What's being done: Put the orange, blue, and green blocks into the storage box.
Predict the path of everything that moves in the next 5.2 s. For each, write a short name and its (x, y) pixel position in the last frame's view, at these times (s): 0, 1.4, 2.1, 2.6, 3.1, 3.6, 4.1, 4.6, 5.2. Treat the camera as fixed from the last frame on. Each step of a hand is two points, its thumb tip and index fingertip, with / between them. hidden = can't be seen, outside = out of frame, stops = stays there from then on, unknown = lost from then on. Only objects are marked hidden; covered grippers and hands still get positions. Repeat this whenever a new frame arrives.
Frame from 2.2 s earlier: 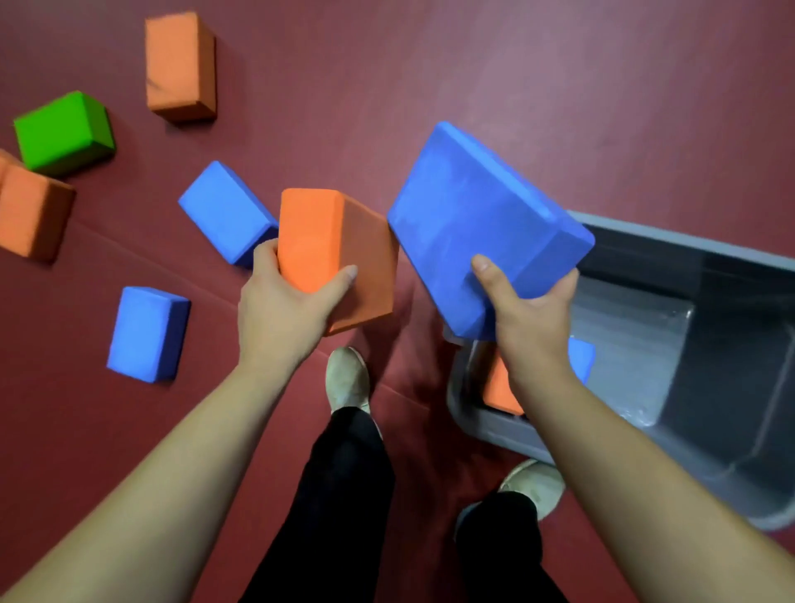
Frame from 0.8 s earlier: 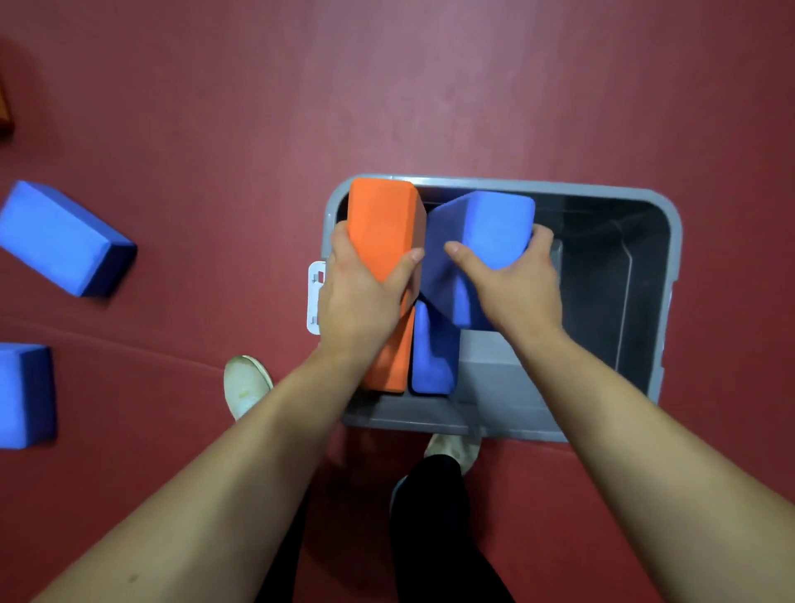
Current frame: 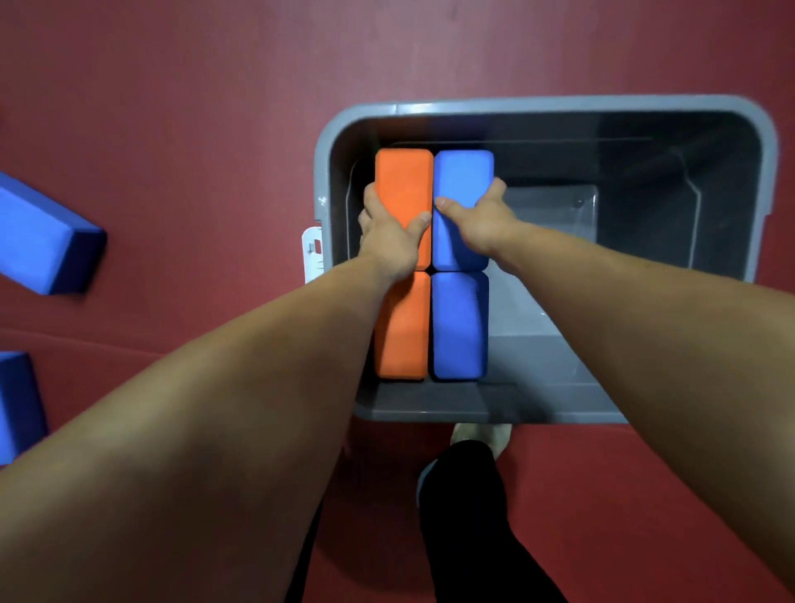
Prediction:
blue foam block: (19, 404) (15, 402) (20, 408) outside (6, 313) (499, 336) (631, 330) (533, 358) (568, 308)
blue foam block: (47, 236) (22, 223) outside outside (116, 240) outside (762, 337) (709, 353) (733, 324)
left hand: (425, 213)/(371, 187) outside outside outside outside (630, 309)/(443, 258) (748, 328)/(593, 273) (638, 347)/(481, 292) (638, 293)/(523, 258)
right hand: (443, 195)/(494, 183) (9, 265)/(53, 280) outside outside/(46, 218) (77, 248)/(241, 196) outside (672, 338)/(726, 321) (617, 365)/(655, 333) (636, 325)/(682, 303)

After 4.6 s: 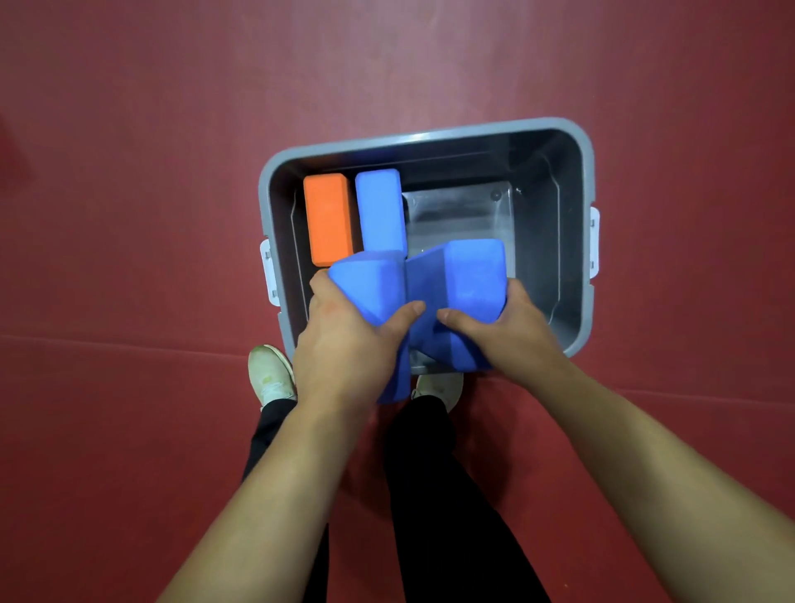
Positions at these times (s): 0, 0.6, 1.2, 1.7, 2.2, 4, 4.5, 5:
blue foam block: (373, 311) (434, 282) (428, 297) (428, 309) stops
blue foam block: (462, 298) (505, 280) (472, 294) stops
left hand: (421, 298)/(341, 275) (475, 267)/(407, 250) (426, 301)/(400, 306) (382, 281)/(370, 311) outside/(37, 258) unknown
right hand: (438, 313)/(483, 293) (478, 289)/(523, 272) (452, 307)/(488, 287) (447, 292)/(473, 270) (10, 249)/(27, 263) outside outside outside

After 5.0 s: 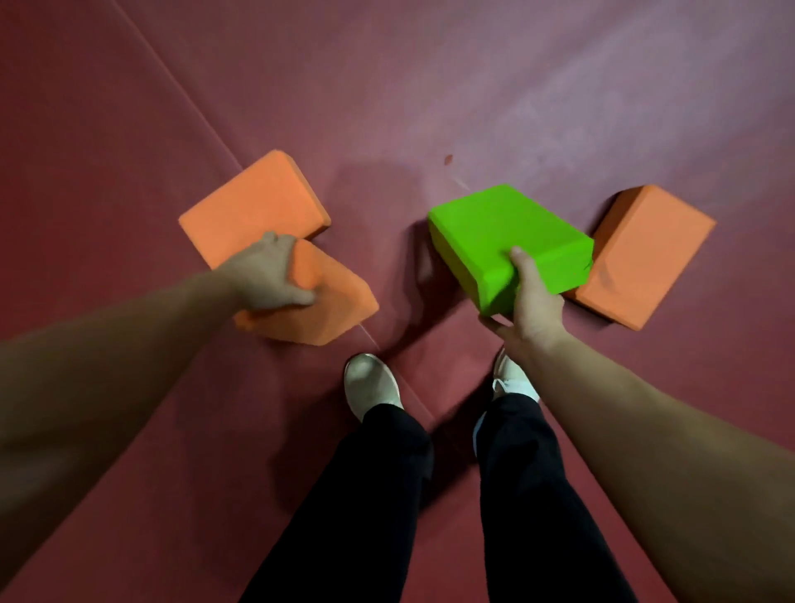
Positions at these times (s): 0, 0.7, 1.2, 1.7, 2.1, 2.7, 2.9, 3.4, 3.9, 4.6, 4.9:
green foam block: (509, 246) (609, 562) hidden outside outside outside outside outside outside outside outside
orange foam block: (313, 296) (391, 454) outside outside outside outside outside outside outside outside outside
left hand: (329, 283)/(306, 245) (426, 501)/(346, 403) outside outside outside outside outside outside outside outside outside
right hand: (507, 248)/(521, 270) (570, 550)/(648, 529) unknown

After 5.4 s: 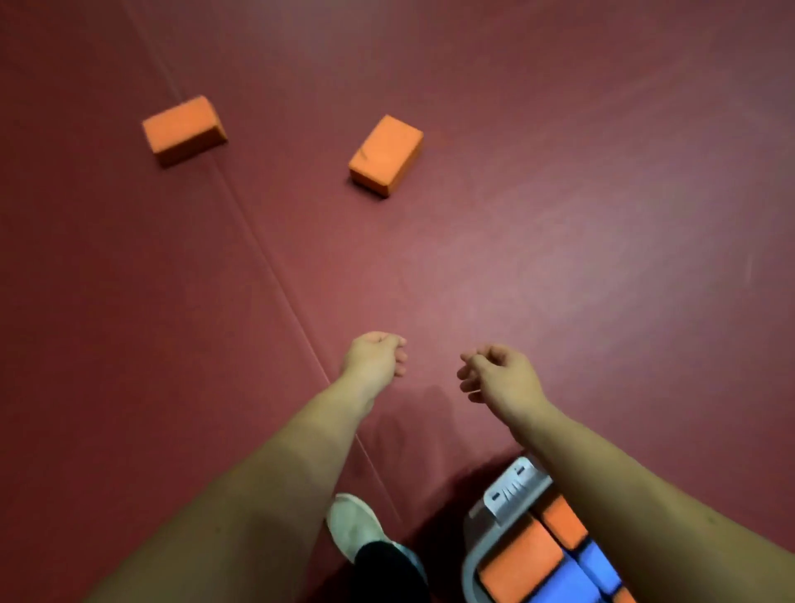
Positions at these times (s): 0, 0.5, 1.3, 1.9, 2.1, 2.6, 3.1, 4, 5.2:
orange foam block: (385, 154) (385, 154) (385, 154) (375, 145) (309, 132) (263, 128) (267, 109) (391, 112) outside
orange foam block: (184, 131) (184, 131) (184, 131) (184, 131) (184, 131) (193, 149) (185, 136) (294, 118) outside
left hand: (394, 344)/(404, 346) (121, 160)/(139, 168) (297, 118)/(302, 124) (275, 129)/(277, 137) (240, 125)/(249, 127) (190, 125)/(222, 133) (195, 113)/(191, 103) (304, 83)/(280, 69) outside
right hand: (468, 358)/(469, 369) (259, 135)/(256, 141) (348, 140)/(348, 165) (348, 139)/(350, 163) (289, 127)/(299, 153) (245, 129)/(252, 155) (250, 96)/(274, 136) (383, 92)/(419, 124) outside

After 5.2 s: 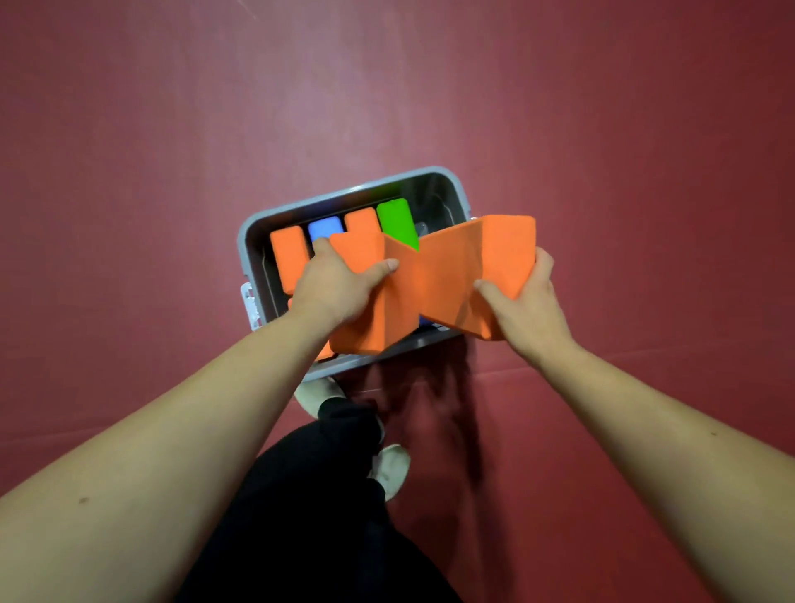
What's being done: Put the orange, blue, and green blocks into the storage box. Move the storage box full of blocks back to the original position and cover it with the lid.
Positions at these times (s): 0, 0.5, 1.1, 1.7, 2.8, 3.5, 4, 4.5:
orange foam block: (289, 255) (289, 255) (289, 255) (289, 255) (289, 255) (313, 245) outside outside
blue foam block: (325, 230) (325, 230) (325, 230) (325, 230) (325, 230) (355, 235) outside outside
blue foam block: hidden hidden (377, 309) (377, 309) (377, 309) (410, 304) outside outside
blue foam block: hidden hidden (406, 296) (406, 296) (406, 296) (448, 287) outside outside
green foam block: (397, 221) (397, 221) (397, 221) (397, 221) (397, 221) (437, 209) outside outside
orange foam block: (361, 221) (361, 221) (361, 221) (361, 221) (361, 221) (400, 222) outside outside
orange foam block: (482, 274) (479, 174) (446, 184) (437, 221) (431, 228) (474, 208) outside outside
orange foam block: (375, 292) (438, 237) (471, 228) (448, 268) (439, 291) (489, 281) outside outside
gray plastic storage box: (356, 271) (356, 271) (356, 271) (356, 271) (356, 271) (397, 271) (781, 107) outside
left hand: (394, 255)/(337, 251) (432, 244)/(389, 252) (471, 238)/(426, 245) (466, 268)/(427, 275) (296, 275)/(260, 275) (306, 247)/(260, 277) outside outside
right hand: (477, 281)/(528, 250) (471, 180)/(505, 157) (432, 189)/(459, 175) (423, 231)/(445, 207) (468, 249)/(483, 235) (490, 224)/(534, 226) outside outside

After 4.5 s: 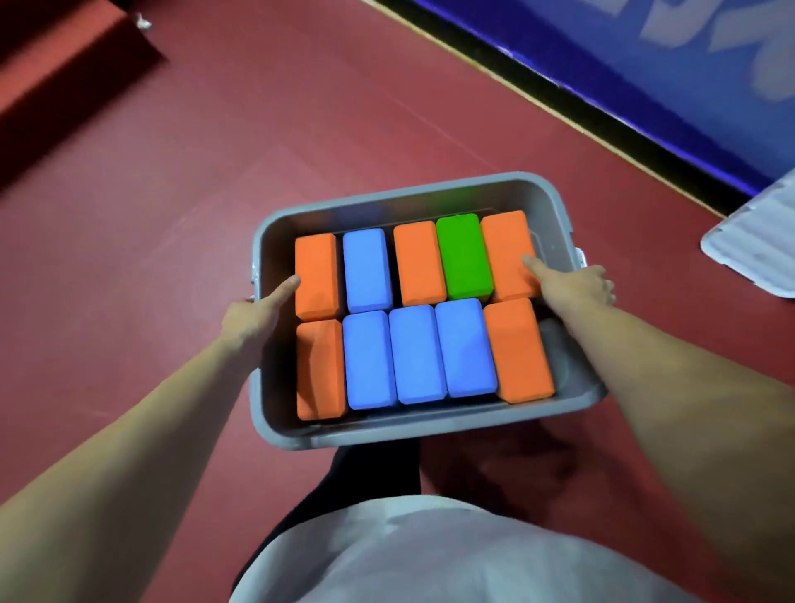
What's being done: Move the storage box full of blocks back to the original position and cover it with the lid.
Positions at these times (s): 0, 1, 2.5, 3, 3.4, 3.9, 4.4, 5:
orange foam block: (317, 276) outside outside outside outside hidden hidden hidden
blue foam block: (368, 270) outside outside outside outside hidden hidden hidden
blue foam block: (417, 354) outside outside outside outside outside hidden hidden
blue foam block: (466, 347) outside outside outside outside hidden hidden hidden
green foam block: (465, 256) outside outside outside outside hidden hidden hidden
orange foam block: (420, 262) outside outside outside outside hidden hidden hidden
orange foam block: (511, 255) outside outside outside outside hidden hidden hidden
orange foam block: (519, 349) outside outside outside outside hidden hidden hidden
gray plastic storage box: (422, 311) outside outside outside outside outside outside hidden
white plastic box lid: (758, 242) (758, 242) (758, 242) outside outside outside (787, 301) (779, 304)
left hand: (297, 273)/(279, 314) outside/(745, 52) (770, 219)/(749, 202) outside outside (780, 213)/(753, 203) (722, 251)/(704, 252) (710, 262)/(680, 246)
right hand: (526, 252)/(596, 272) outside outside outside outside outside outside outside

